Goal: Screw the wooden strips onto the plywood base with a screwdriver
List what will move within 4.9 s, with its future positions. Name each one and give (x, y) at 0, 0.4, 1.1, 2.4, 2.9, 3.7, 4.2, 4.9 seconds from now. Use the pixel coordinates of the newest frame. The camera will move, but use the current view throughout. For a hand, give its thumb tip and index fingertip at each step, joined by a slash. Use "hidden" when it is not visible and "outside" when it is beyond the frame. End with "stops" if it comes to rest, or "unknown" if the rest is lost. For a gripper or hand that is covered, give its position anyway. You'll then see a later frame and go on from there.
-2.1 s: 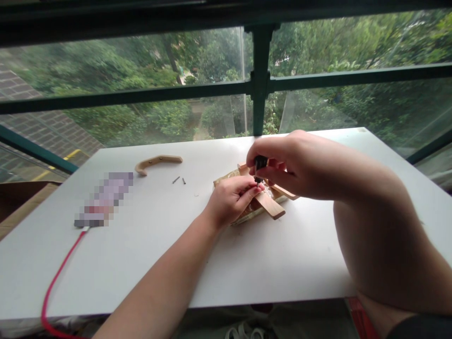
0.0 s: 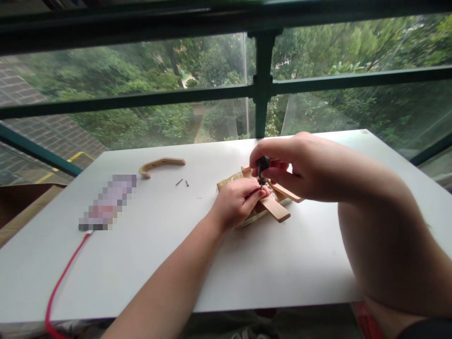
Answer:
right hand: (272, 174)/(258, 172) (259, 176)/(267, 171) (275, 173)/(258, 169) (270, 172)/(262, 170) (258, 174)/(274, 164) (262, 175)/(269, 167) (259, 174)/(272, 164) (257, 175)/(268, 166)

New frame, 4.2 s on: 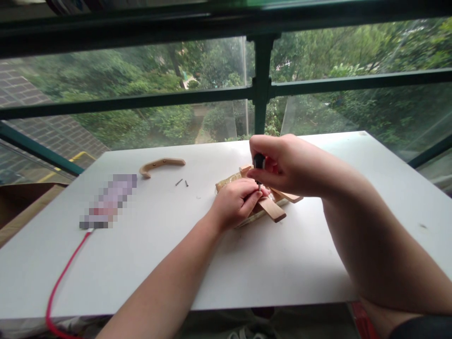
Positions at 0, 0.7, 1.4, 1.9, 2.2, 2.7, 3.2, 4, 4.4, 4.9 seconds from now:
right hand: (255, 175)/(268, 166) (253, 176)/(264, 167) (257, 180)/(257, 177) (261, 186)/(250, 179) (263, 177)/(254, 175) (250, 186)/(263, 174) (262, 180)/(259, 178) (266, 184)/(249, 177) (258, 180)/(267, 173) (256, 183)/(252, 170)

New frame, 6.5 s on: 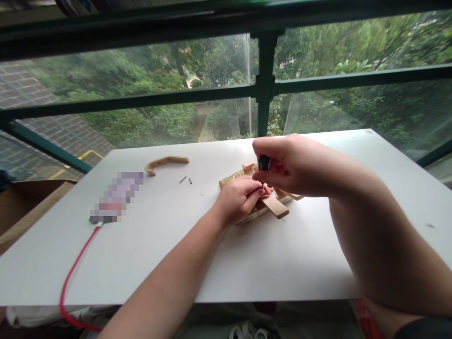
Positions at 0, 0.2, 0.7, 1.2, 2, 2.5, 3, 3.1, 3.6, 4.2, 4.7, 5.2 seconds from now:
left hand: (264, 190)/(268, 195) (263, 189)/(268, 196) (264, 190)/(268, 195) (263, 191)/(268, 195) (264, 189)/(269, 195) (263, 190)/(269, 196) (263, 189)/(268, 196) (262, 190)/(269, 195) (254, 188)/(263, 190) (263, 189)/(267, 190) stops
right hand: (260, 178)/(276, 166) (260, 176)/(270, 166) (267, 173)/(260, 170) (261, 177)/(276, 168) (272, 171)/(256, 169) (260, 174)/(267, 168) (268, 178)/(259, 175) (269, 179)/(259, 175) (267, 176)/(264, 176) (267, 177)/(259, 174) (268, 176)/(266, 172) (265, 177)/(280, 167)

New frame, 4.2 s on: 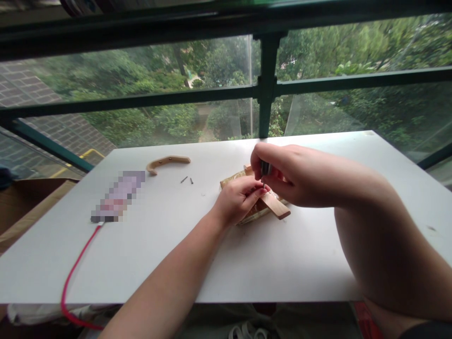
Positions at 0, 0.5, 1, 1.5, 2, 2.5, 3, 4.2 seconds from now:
right hand: (269, 178)/(261, 175) (270, 177)/(268, 174) (267, 178)/(282, 168) (277, 177)/(255, 173) (265, 178)/(260, 173) (257, 177)/(264, 168) (270, 176)/(258, 176) (273, 173)/(259, 168)

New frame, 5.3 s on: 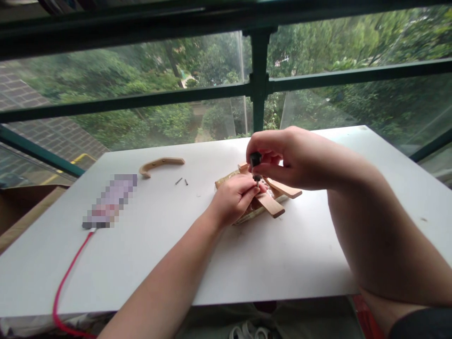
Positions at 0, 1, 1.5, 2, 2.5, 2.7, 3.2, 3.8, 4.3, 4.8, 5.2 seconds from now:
left hand: (259, 187)/(264, 193) (258, 188)/(258, 186) (256, 186)/(257, 185) (256, 186)/(259, 185) (257, 187)/(258, 186) (255, 186)/(257, 186) (255, 186)/(259, 187) (255, 187)/(261, 187) (258, 187)/(263, 188) stops
right hand: (261, 169)/(254, 164) (252, 171)/(257, 162) (259, 178)/(242, 167) (251, 174)/(259, 165) (250, 172)/(260, 162) (251, 173)/(253, 165) (252, 172)/(254, 168) (247, 170)/(260, 162) (259, 171)/(258, 168) (251, 172)/(256, 164) (260, 173)/(260, 168)

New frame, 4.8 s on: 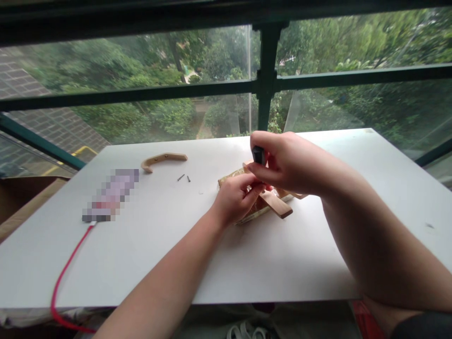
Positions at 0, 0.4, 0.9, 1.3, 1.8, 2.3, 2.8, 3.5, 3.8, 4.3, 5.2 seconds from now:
right hand: (258, 171)/(264, 162) (268, 172)/(268, 167) (265, 174)/(256, 165) (268, 168)/(268, 163) (272, 171)/(253, 161) (262, 168)/(272, 159) (273, 164)/(255, 162) (272, 167)/(253, 158) (264, 166)/(266, 159) (270, 170)/(251, 156) (259, 168)/(268, 163)

